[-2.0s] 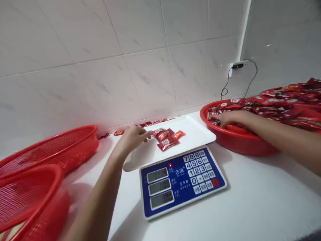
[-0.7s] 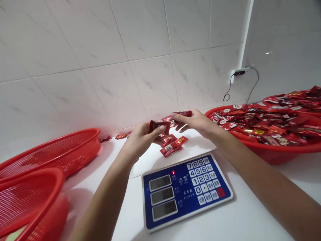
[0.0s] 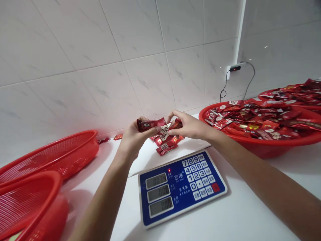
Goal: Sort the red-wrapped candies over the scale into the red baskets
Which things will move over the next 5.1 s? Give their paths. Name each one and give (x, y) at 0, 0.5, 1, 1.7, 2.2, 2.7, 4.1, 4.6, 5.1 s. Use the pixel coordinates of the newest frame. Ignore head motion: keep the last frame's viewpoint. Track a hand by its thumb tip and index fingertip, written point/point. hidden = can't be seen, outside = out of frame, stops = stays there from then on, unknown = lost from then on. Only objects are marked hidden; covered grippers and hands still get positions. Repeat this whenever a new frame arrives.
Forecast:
dark red candy with white lettering: (164, 132) (163, 130) (160, 128) (148, 147) stops
dark red and brown candy: (150, 125) (148, 127) (142, 126) (131, 134) (152, 130) (153, 129) (155, 135) stops
small dark red candy: (176, 124) (177, 124) (179, 121) (177, 123) (167, 126) (163, 127) (138, 133) stops
left hand: (165, 127)/(153, 126) (163, 132)/(147, 129) (160, 129)/(146, 126) (144, 141)/(135, 137) (171, 137)/(166, 126) (156, 127)/(158, 128) (156, 139)/(147, 141) (153, 140)/(144, 143) (153, 138)/(147, 141)
right hand: (168, 133)/(167, 124) (166, 130)/(168, 132) (164, 127)/(166, 130) (168, 123)/(171, 123) (161, 110)/(146, 125) (163, 119)/(169, 136) unknown

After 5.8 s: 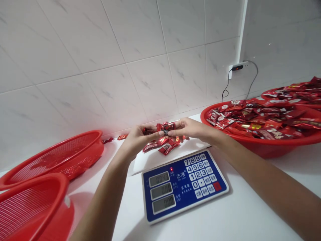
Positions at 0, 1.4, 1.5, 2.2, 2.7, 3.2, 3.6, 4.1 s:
dark red and brown candy: (164, 133) (158, 146) stops
small dark red candy: (152, 130) (159, 129) (160, 128) (167, 122) (162, 122) (175, 123) (180, 131) (182, 130)
left hand: (165, 135)/(159, 137) (152, 111)/(169, 116) (152, 109)/(171, 116) (171, 124)/(170, 126) (166, 123)/(163, 126) (157, 124)/(157, 123) stops
right hand: (165, 135)/(171, 139) (155, 133)/(157, 124) (155, 134)/(157, 125) (163, 127)/(165, 125) (162, 126)/(168, 130) (173, 120)/(175, 116) (179, 128)/(176, 124) (177, 121)/(174, 117)

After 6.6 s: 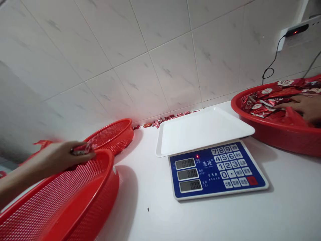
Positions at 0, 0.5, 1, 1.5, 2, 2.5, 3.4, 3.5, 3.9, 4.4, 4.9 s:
bunch of small red-wrapped candies: (82, 149) (104, 174) stops
flat plain red candy packet: hidden hidden (296, 62) (199, 97) (191, 118) (186, 108) (191, 119) (191, 127) stops
red and white candy packet: hidden hidden hidden (209, 116) (214, 121) (219, 115) (220, 104) (219, 98) (188, 106) (190, 110) (189, 109)
dark red candy with gold print: hidden hidden hidden (208, 100) (211, 102) (221, 96) (229, 87) (234, 81) (212, 96) (212, 99) (212, 102)

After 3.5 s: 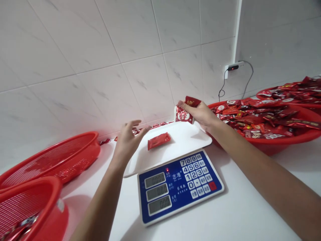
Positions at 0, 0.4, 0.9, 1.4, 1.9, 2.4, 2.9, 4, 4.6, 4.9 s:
red and white candy packet: (184, 115) (156, 123) (158, 126) (157, 125) (159, 127) (161, 126) (162, 126) (179, 136) stops
dark red candy with gold print: (193, 102) (176, 114) (177, 117) (177, 119) (176, 123) (178, 116) (178, 117) (157, 123) (160, 121) (160, 125)
left hand: (152, 126)/(145, 124) (162, 126)/(155, 127) (150, 124)/(152, 119) (163, 130)/(163, 127) (148, 125)/(156, 123) (162, 128)/(163, 128) (161, 128)/(162, 129) (158, 124)/(156, 126) (156, 125)/(159, 123) (161, 131)/(163, 127)
right hand: (174, 103)/(183, 108) (158, 115)/(163, 121) (160, 123)/(167, 127) (160, 125)/(167, 129) (160, 116)/(166, 131) (160, 124)/(169, 128) (159, 124)/(168, 127) (159, 129)/(163, 131) (163, 112)/(167, 130) (163, 126)/(162, 127)

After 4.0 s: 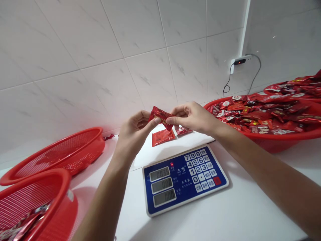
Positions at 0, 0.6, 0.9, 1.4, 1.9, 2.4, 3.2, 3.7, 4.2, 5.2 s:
dark red candy with gold print: (162, 117) (165, 114) (165, 119) (159, 136) (159, 136) (159, 136) (159, 136) (159, 136) (159, 136) (153, 137)
orange-red patterned candy packet: hidden hidden hidden hidden hidden (219, 85) (154, 119) (166, 130) stops
bright red candy packet: hidden hidden hidden hidden hidden (226, 101) (201, 119) (203, 118) stops
left hand: (164, 118)/(161, 120) (161, 119)/(164, 117) (166, 125)/(167, 121) (156, 127)/(152, 137) (144, 114)/(143, 122) (149, 116)/(150, 120) (155, 121)/(157, 117) (150, 125)/(154, 116) (152, 125)/(156, 117) (156, 142)/(158, 129)
right hand: (164, 123)/(167, 125) (169, 105)/(171, 124) (169, 120)/(166, 121) (200, 108)/(197, 104) (225, 130)/(219, 133) (210, 96)/(208, 91) (174, 100)/(176, 103) (175, 101)/(179, 107) stops

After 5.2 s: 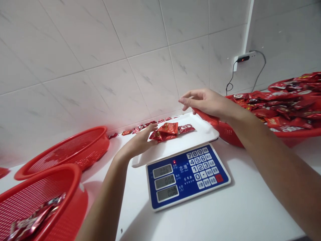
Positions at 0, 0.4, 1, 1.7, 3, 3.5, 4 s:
flat plain red candy packet: (166, 136) (166, 136) (166, 136) (166, 136) (166, 136) (170, 132) (174, 131)
red and white candy packet: (186, 129) (186, 129) (186, 129) (186, 129) (186, 129) (186, 129) (178, 131)
dark red candy with gold print: (156, 135) (144, 136) (130, 122) (144, 129) hidden hidden hidden
bright red candy packet: (206, 116) (207, 116) (207, 117) (206, 117) (205, 125) (212, 128) hidden
left hand: (159, 140)/(161, 127) (145, 138)/(145, 126) (130, 126)/(125, 112) (147, 132)/(142, 123) unknown
right hand: (177, 101)/(181, 106) (178, 101)/(182, 105) (179, 102)/(181, 106) (178, 102)/(180, 106) (175, 113)/(175, 112) (191, 126)/(191, 127) (195, 120)/(194, 119)

